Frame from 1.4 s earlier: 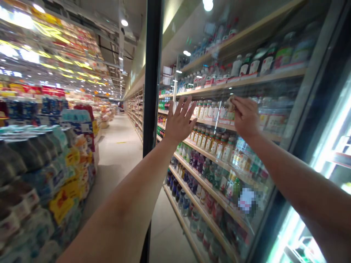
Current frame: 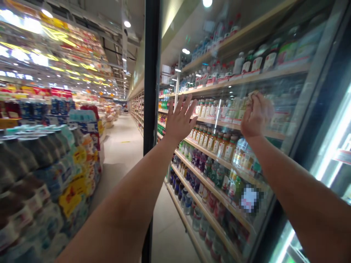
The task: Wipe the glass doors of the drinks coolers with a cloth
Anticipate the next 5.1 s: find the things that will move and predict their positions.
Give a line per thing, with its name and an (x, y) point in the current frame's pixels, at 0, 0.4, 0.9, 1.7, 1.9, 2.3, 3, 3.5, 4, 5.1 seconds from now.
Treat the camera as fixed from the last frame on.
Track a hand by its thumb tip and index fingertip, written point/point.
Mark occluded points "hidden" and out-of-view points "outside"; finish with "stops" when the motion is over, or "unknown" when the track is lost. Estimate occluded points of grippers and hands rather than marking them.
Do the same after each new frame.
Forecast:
small pale wiping cloth: (252, 99) (250, 98) (222, 98) (250, 91) (223, 106) (227, 99) (251, 93) (226, 100) (213, 113) (236, 98)
right hand: (249, 107)/(250, 95) (250, 105)/(247, 95) (218, 105)/(211, 99) (249, 96)/(246, 86) (227, 111)/(221, 104) (227, 107)/(221, 98) (248, 101)/(244, 92) (231, 106)/(223, 97) (217, 119)/(208, 112) (236, 106)/(229, 97)

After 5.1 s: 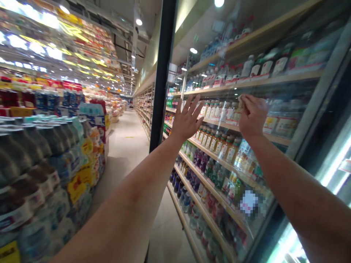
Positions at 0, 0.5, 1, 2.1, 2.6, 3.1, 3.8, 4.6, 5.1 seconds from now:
small pale wiping cloth: (243, 101) (234, 104) (221, 107) (220, 113) (239, 102) (255, 97) (213, 114) (211, 115) (215, 114)
right hand: (243, 109)/(236, 99) (236, 112)/(229, 104) (224, 115)/(216, 107) (225, 118)/(216, 112) (240, 111)/(233, 103) (251, 106)/(246, 97) (218, 121)/(207, 116) (217, 121)/(208, 114) (219, 120)/(210, 113)

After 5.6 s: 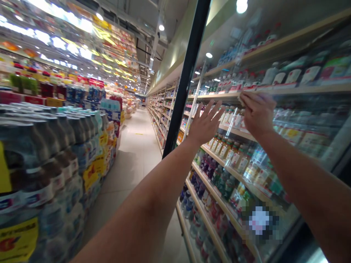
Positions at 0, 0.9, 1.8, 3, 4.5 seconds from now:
small pale wiping cloth: (248, 98) (256, 98) (233, 134) (213, 144) (206, 123)
left hand: (219, 123)/(225, 109) (218, 122)/(224, 108) (213, 120)/(216, 106) (210, 160)/(218, 154) (203, 134)/(220, 125)
right hand: (247, 102)/(239, 95) (257, 105)/(249, 97) (239, 140)/(228, 134) (214, 160)/(219, 142) (239, 174)/(244, 161)

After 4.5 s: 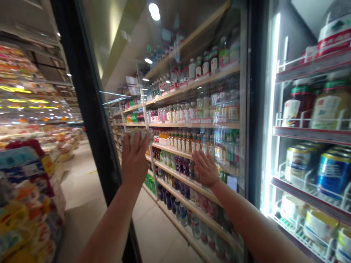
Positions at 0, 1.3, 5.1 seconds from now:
small pale wiping cloth: (137, 137) (169, 167) (169, 174)
left hand: (142, 150)/(150, 134) (167, 175)/(178, 166) (163, 181)/(176, 175)

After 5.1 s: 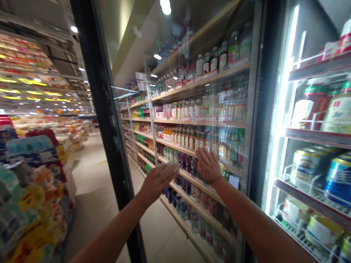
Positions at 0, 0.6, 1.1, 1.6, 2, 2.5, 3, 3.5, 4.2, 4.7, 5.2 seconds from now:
small pale wiping cloth: (172, 168) (165, 163) (161, 143) (164, 130) (165, 121) (174, 121) (164, 123) (156, 126) (186, 156) (198, 140) (194, 139)
left hand: (166, 174)/(179, 169) (161, 170)/(172, 164) (161, 155)/(172, 148) unknown
right hand: (198, 164)/(195, 151) (198, 163)/(196, 151) (198, 163)/(196, 152) (205, 130)/(212, 116) (207, 133)/(213, 118) (209, 133)/(213, 119) unknown

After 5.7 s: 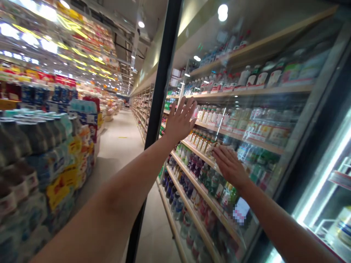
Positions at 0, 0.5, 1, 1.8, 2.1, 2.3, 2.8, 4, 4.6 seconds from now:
small pale wiping cloth: (214, 149) (228, 118) (230, 104) (218, 116) (219, 116) (219, 114) (222, 87) (237, 91) (216, 133)
right hand: (221, 162)/(211, 154) (233, 128)/(227, 118) (231, 116)/(228, 103) (225, 126)/(215, 118) (225, 126)/(216, 118) (225, 123)/(216, 115) (226, 92)/(219, 86) (240, 99)/(233, 91) (219, 142)/(212, 137)

